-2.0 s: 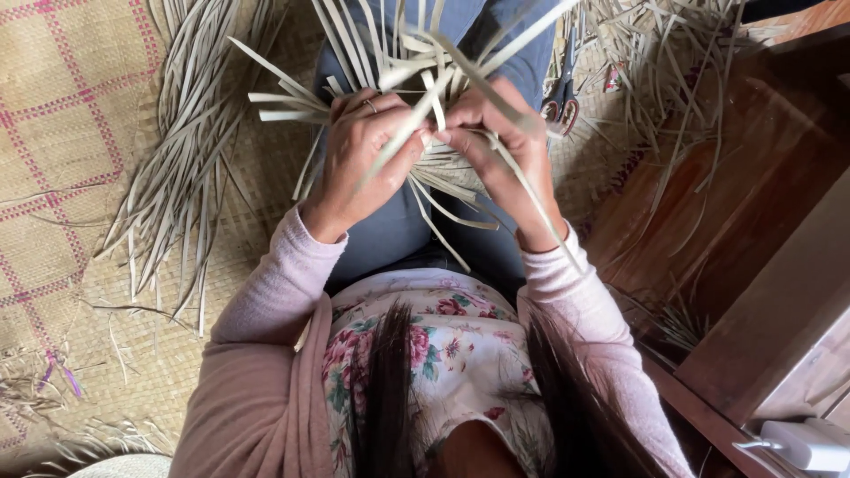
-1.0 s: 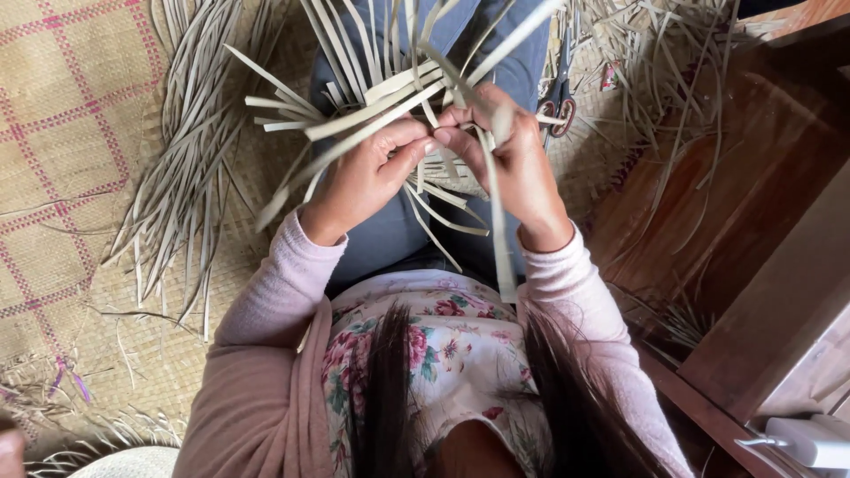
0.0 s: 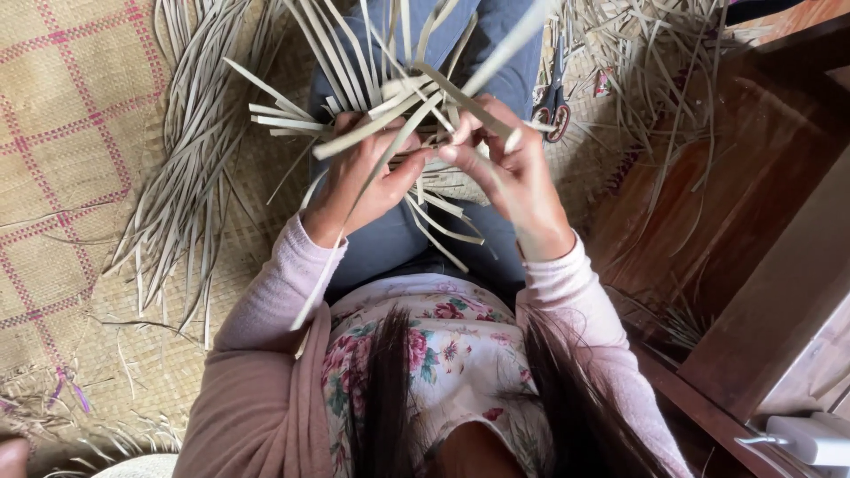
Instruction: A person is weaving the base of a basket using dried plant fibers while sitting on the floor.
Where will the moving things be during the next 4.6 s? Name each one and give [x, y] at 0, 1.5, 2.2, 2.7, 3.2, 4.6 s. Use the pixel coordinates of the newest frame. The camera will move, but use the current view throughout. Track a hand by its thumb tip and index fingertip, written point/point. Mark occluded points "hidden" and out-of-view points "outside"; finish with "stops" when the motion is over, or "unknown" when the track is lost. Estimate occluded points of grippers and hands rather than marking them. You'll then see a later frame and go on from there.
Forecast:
partly woven palm fiber basket: [425, 130] [434, 125] [443, 85] [435, 108] [443, 117] [419, 116]
left hand: [429, 156]/[416, 162] [435, 151]/[433, 162] [422, 130]/[418, 112] [424, 140]/[412, 132] [435, 144]/[435, 147] [415, 150]/[427, 137]
right hand: [436, 152]/[447, 138] [442, 138]/[463, 136] [443, 157]/[443, 154] [438, 161]/[441, 151] [440, 164]/[444, 153] [434, 171]/[423, 143]

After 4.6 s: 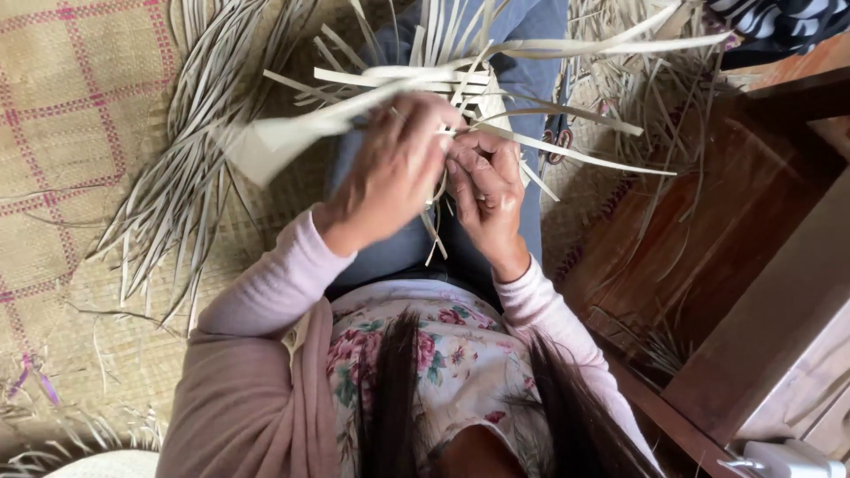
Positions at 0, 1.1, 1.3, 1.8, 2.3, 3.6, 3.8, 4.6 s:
left hand: [442, 148]/[456, 136] [446, 160]/[433, 159] [437, 157]/[434, 158] [433, 147]/[428, 150] [444, 135]/[429, 146] [448, 151]/[445, 152] [449, 150]/[445, 151] [447, 148]/[435, 161]
right hand: [454, 172]/[448, 143] [466, 163]/[453, 160] [463, 157]/[459, 161] [469, 153]/[472, 161] [483, 153]/[490, 147] [460, 143]/[461, 139] [449, 162]/[451, 153] [458, 148]/[466, 137]

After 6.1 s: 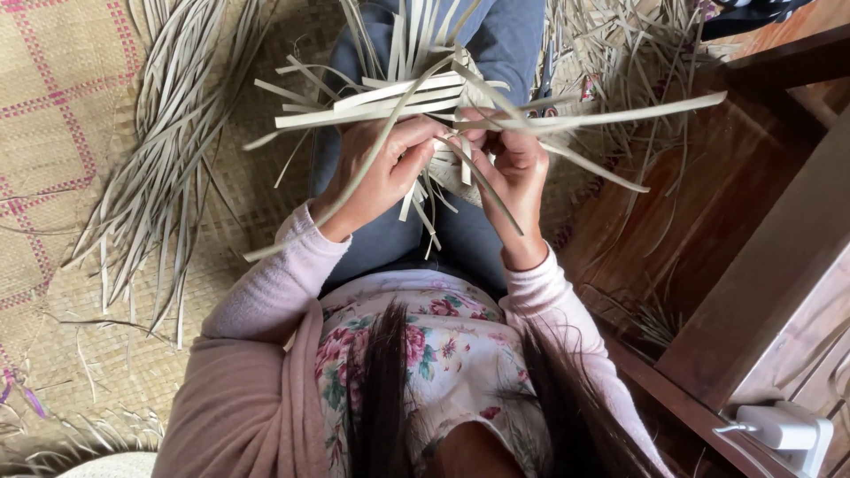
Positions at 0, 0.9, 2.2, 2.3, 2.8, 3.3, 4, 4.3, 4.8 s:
left hand: [429, 139]/[440, 145] [436, 138]/[455, 136] [372, 238]/[353, 250] [426, 146]/[428, 134] [416, 135]/[416, 141] [428, 149]/[425, 151] [411, 145]/[406, 149] [416, 138]/[411, 141] [422, 147]/[418, 150]
right hand: [450, 138]/[463, 117] [444, 142]/[445, 126] [441, 151]/[441, 134] [437, 159]/[438, 146] [446, 170]/[433, 157] [446, 159]/[442, 154] [455, 137]/[468, 139] [443, 170]/[447, 147] [444, 149]/[447, 134]

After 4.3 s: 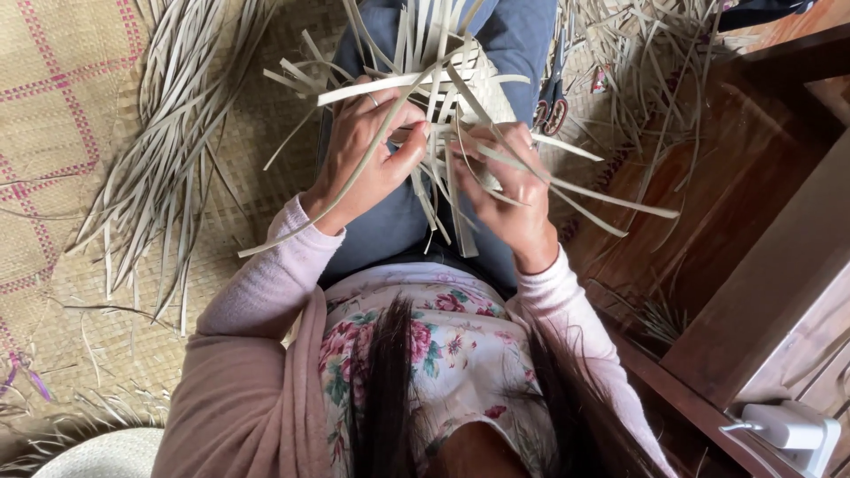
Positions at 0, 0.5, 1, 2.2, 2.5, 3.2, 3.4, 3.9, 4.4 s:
left hand: [422, 132]/[417, 135] [429, 141]/[424, 144] [428, 137]/[427, 148] [427, 141]/[426, 148] [444, 144]/[439, 152] [447, 131]/[432, 151] [444, 122]/[433, 138] [433, 136]/[420, 111] [241, 169]/[266, 177]
right hand: [450, 165]/[454, 142] [452, 144]/[455, 128] [444, 156]/[437, 152] [454, 188]/[429, 163] [458, 145]/[454, 137] [461, 152]/[459, 143] [452, 151]/[454, 129] [442, 133]/[450, 127] [434, 150]/[413, 136]

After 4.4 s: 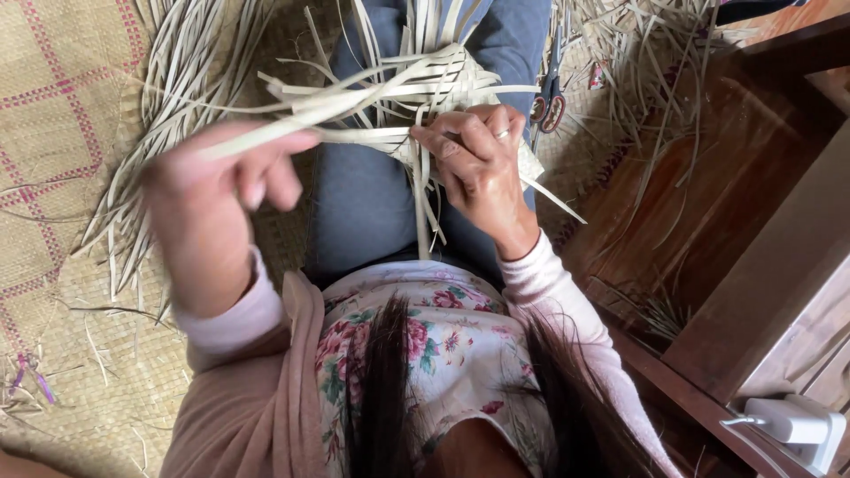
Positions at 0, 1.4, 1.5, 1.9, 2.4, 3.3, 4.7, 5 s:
partly woven palm fiber basket: [449, 114] [453, 116] [452, 116] [450, 118] [448, 118] [440, 125] [441, 130] [445, 133]
left hand: [233, 170]/[259, 177] [428, 140]/[423, 148] [430, 142]/[427, 148] [422, 160]/[420, 153] [419, 151]/[415, 161] [423, 150]/[425, 160] [419, 148]/[407, 157] [418, 145]/[420, 150]
right hand: [429, 148]/[408, 134] [418, 183]/[434, 170] [419, 181]/[434, 171] [435, 163]/[428, 167] [446, 149]/[450, 152] [437, 136]/[439, 135] [440, 118]/[437, 108] [437, 117]/[434, 101]

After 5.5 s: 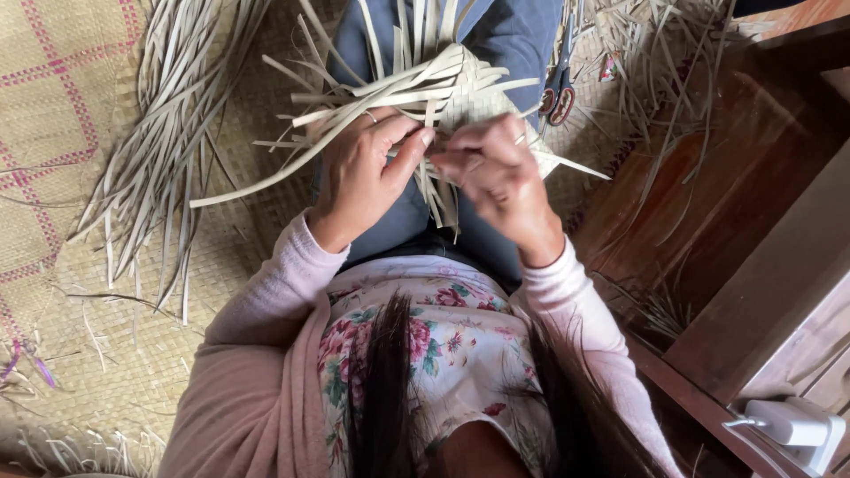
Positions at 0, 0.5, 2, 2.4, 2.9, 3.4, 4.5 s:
partly woven palm fiber basket: [454, 114] [450, 113] [448, 115] [467, 83] [471, 82] [472, 95] [471, 107]
left hand: [425, 132]/[418, 144] [422, 148]/[426, 143] [436, 147]/[432, 155] [435, 77]/[433, 84] [467, 111]/[466, 122] [460, 119]/[451, 133] [438, 122]/[435, 137]
right hand: [440, 159]/[437, 160] [433, 137]/[423, 135] [442, 158]/[498, 91] [481, 166]/[548, 49] [460, 137]/[482, 115] [556, 75]/[557, 88] [629, 92]/[555, 114]

